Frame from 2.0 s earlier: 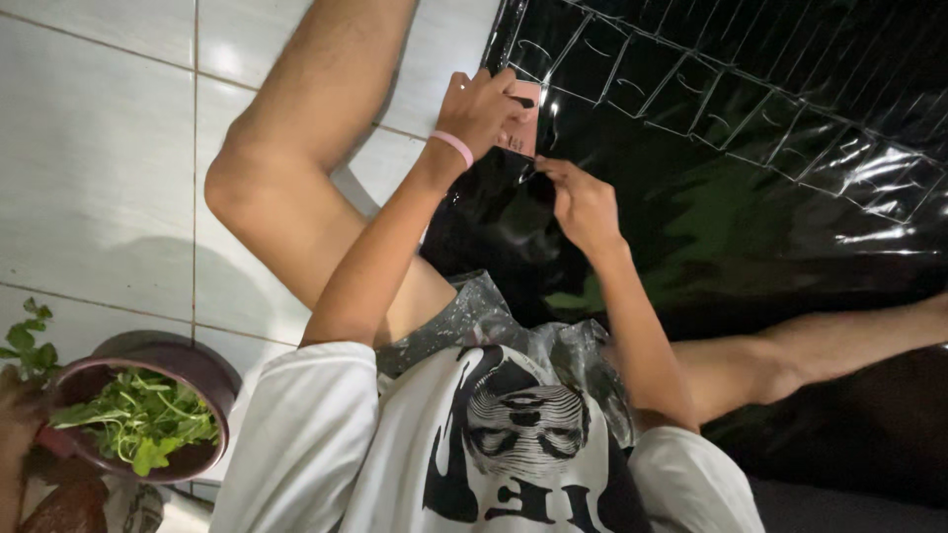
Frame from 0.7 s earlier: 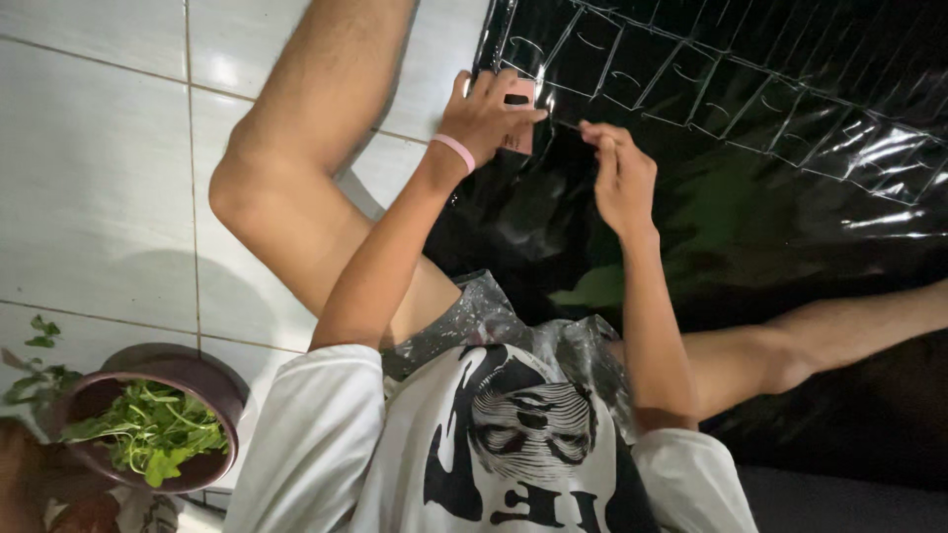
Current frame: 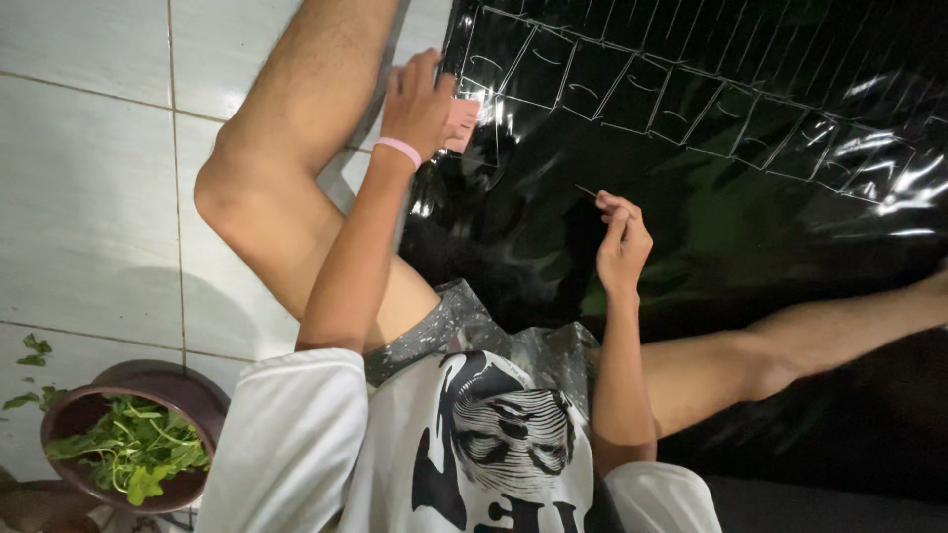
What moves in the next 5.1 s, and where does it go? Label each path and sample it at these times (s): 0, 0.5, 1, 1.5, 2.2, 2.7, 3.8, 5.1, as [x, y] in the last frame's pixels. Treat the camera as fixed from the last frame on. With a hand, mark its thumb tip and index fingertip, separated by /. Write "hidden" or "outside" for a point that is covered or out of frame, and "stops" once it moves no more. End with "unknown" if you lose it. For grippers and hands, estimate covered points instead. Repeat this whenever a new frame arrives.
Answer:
pink card template with slot: [458, 124] [534, 158] [523, 148] [523, 148] [525, 147] [524, 152] [531, 148] [511, 143]
thin metal scribing tool: [588, 192] [596, 200] [604, 207] [605, 209] [607, 210] [607, 212] hidden [498, 183]
left hand: [453, 132]/[446, 82] [514, 176]/[494, 137] [486, 168]/[499, 145] [485, 167]/[501, 145] [488, 167]/[502, 146] [506, 172]/[500, 151] [536, 181]/[545, 164] [494, 163]/[511, 132]
right hand: [622, 205]/[605, 199] [574, 210]/[587, 194] [525, 187]/[549, 151] [525, 188]/[548, 153] [526, 183]/[550, 151] [524, 189]/[549, 155] [527, 150]/[525, 126] [523, 199]/[504, 187]

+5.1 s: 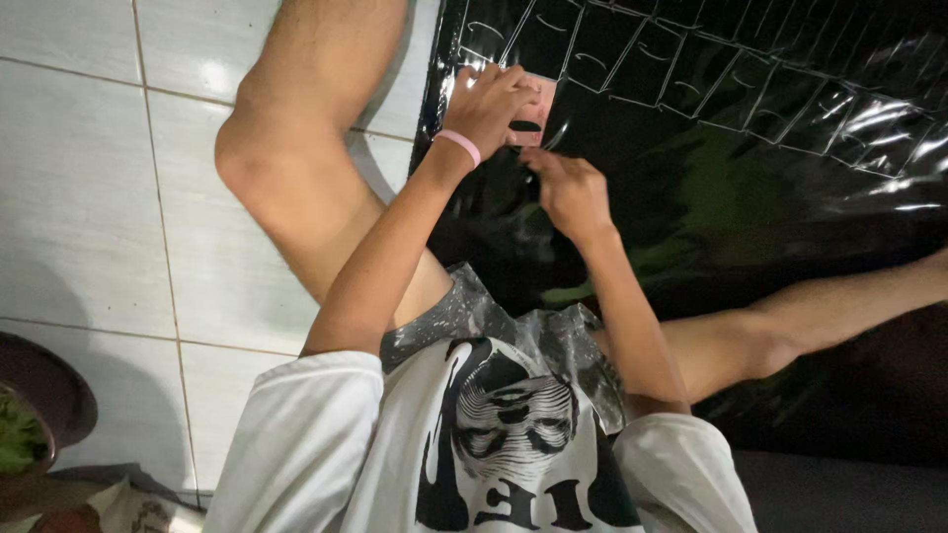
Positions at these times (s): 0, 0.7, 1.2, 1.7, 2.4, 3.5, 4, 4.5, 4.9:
pink card template with slot: [530, 111] [534, 114] [604, 158] [598, 146] [597, 142] [593, 130] [592, 125] [592, 130] [602, 135]
thin metal scribing tool: [521, 152] [553, 139] hidden hidden hidden hidden hidden hidden [644, 109]
left hand: [511, 132]/[531, 99] [511, 141]/[531, 105] [596, 210]/[575, 191] [550, 140]/[565, 128] [544, 144]/[576, 127] [581, 148]/[607, 118] [573, 154]/[597, 119] [578, 161]/[612, 129] [599, 144]/[607, 126]
right hand: [547, 170]/[528, 157] [578, 158]/[562, 145] [642, 203]/[647, 194] [595, 185]/[623, 148] [594, 181]/[622, 146] [681, 133]/[692, 117] [606, 159]/[592, 145] [631, 112]/[630, 105] [668, 132]/[654, 116]

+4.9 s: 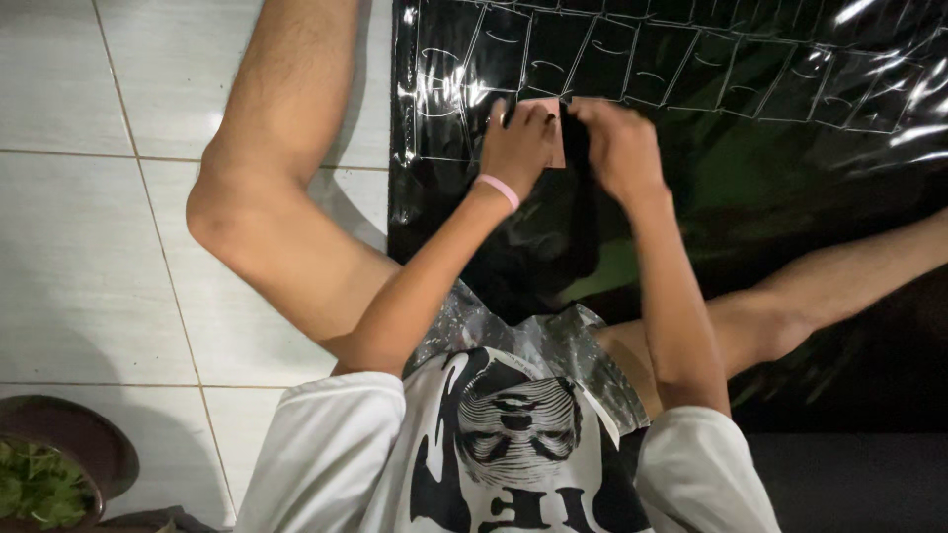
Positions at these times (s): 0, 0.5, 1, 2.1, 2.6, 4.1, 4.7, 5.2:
pink card template with slot: [544, 132] [542, 140] [546, 144] [569, 150] [566, 136] [562, 132] [565, 130] [557, 135]
thin metal scribing tool: [566, 102] [525, 175] [553, 132] hidden hidden [656, 185] hidden hidden
left hand: [542, 141]/[548, 123] [527, 140]/[553, 105] [526, 158]/[549, 82] [536, 170]/[523, 138] [518, 156]/[540, 135] [549, 157]/[545, 129] [561, 166]/[574, 138] [555, 171]/[570, 151]
right hand: [593, 120]/[576, 107] [554, 193]/[538, 181] [572, 139]/[558, 134] [577, 199]/[608, 161] [574, 172]/[593, 136] [572, 168]/[592, 136] [575, 165]/[551, 160] [549, 135]/[548, 100]

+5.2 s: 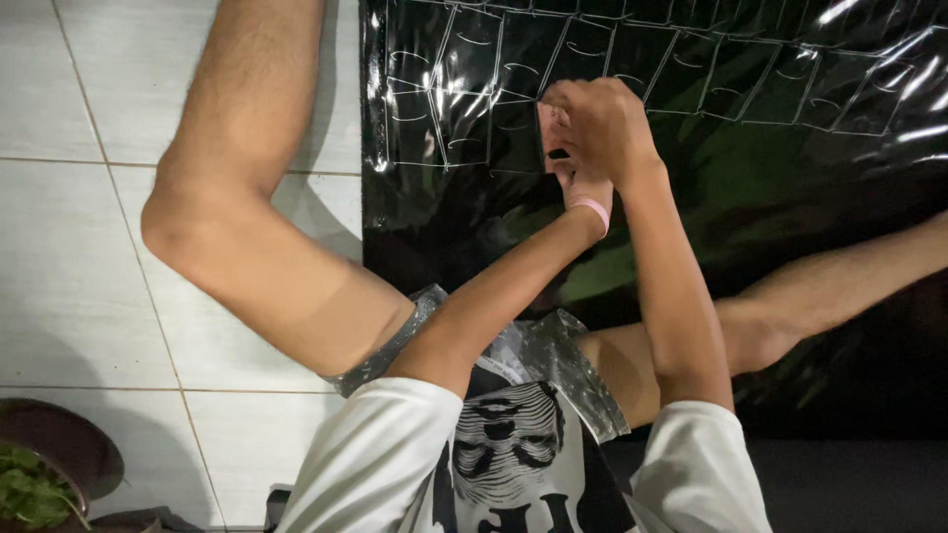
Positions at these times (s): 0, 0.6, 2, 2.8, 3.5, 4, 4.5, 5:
pink card template with slot: [557, 135] [562, 130] [560, 136] [604, 156] [601, 151] [598, 148] [599, 150] [587, 148]
thin metal scribing tool: hidden [601, 108] [611, 167] [687, 211] [684, 210] [683, 208] [684, 209] hidden
left hand: [556, 171]/[570, 151] [587, 155]/[580, 142] [542, 150]/[557, 103] [556, 166]/[570, 150] [555, 167]/[577, 147] [554, 166]/[577, 144] [569, 171]/[580, 144] [590, 167]/[599, 142]
right hand: [554, 136]/[553, 101] [633, 115]/[621, 106] [636, 194]/[625, 184] [600, 192]/[628, 153] [597, 189]/[622, 151] [595, 189]/[621, 150] [596, 189]/[621, 150] [629, 168]/[651, 139]

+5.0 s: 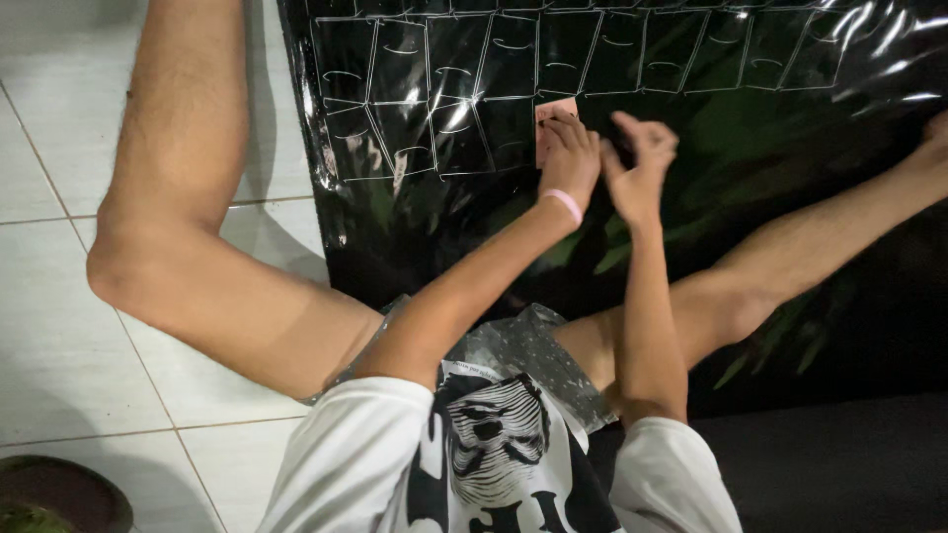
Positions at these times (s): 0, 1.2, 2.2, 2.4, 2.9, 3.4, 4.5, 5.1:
pink card template with slot: [557, 130] [557, 131] [568, 131] [571, 134] [569, 132] [561, 124] [608, 133] [605, 130]
thin metal scribing tool: hidden hidden [604, 162] [586, 143] [595, 119] [675, 165] hidden hidden
left hand: [563, 150]/[568, 123] [547, 152]/[570, 118] [545, 154]/[567, 130] [545, 152]/[581, 86] [544, 158]/[578, 93] [558, 116]/[535, 111] [567, 157]/[584, 129] [566, 158]/[581, 128]
right hand: [600, 146]/[619, 114] [586, 112]/[579, 101] [630, 169]/[614, 163] [616, 150]/[603, 144] [628, 132]/[615, 126] [693, 156]/[680, 163] [613, 169]/[636, 131] [612, 169]/[632, 133]

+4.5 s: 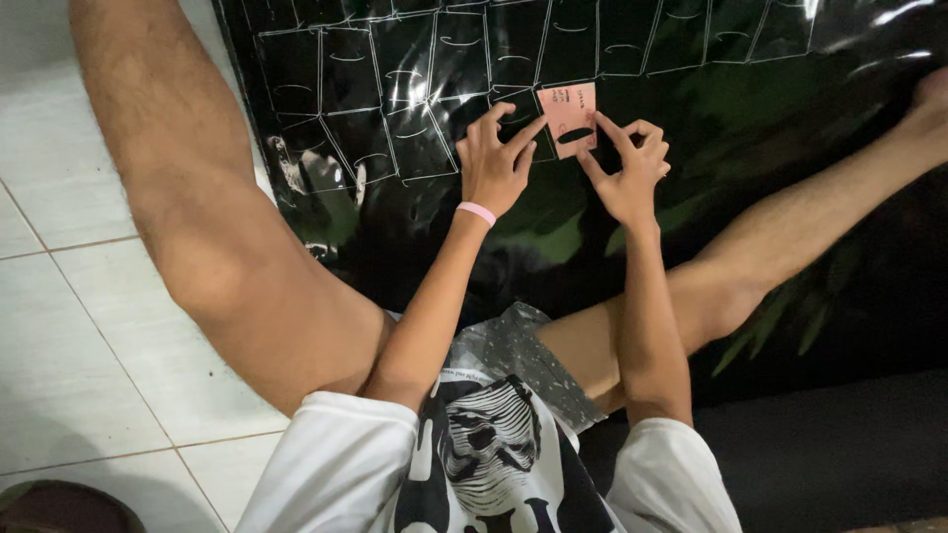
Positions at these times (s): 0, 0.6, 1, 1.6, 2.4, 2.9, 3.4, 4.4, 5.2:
thin metal scribing tool: hidden hidden hidden hidden hidden [576, 98] [544, 91] [567, 158] [599, 161]
left hand: [530, 147]/[544, 118] [529, 147]/[542, 117] [530, 149]/[543, 118] [552, 146]/[573, 124] [573, 164]/[597, 136] [558, 152]/[587, 122] [570, 159]/[583, 132] [552, 145]/[580, 113] [554, 155]/[589, 107]
right hand: [579, 157]/[599, 116] [577, 157]/[595, 118] [577, 158]/[594, 120] [613, 138]/[628, 106] [568, 140]/[559, 122] [600, 97]/[589, 93] [563, 102]/[561, 89] [599, 179]/[579, 167] [635, 179]/[620, 169]

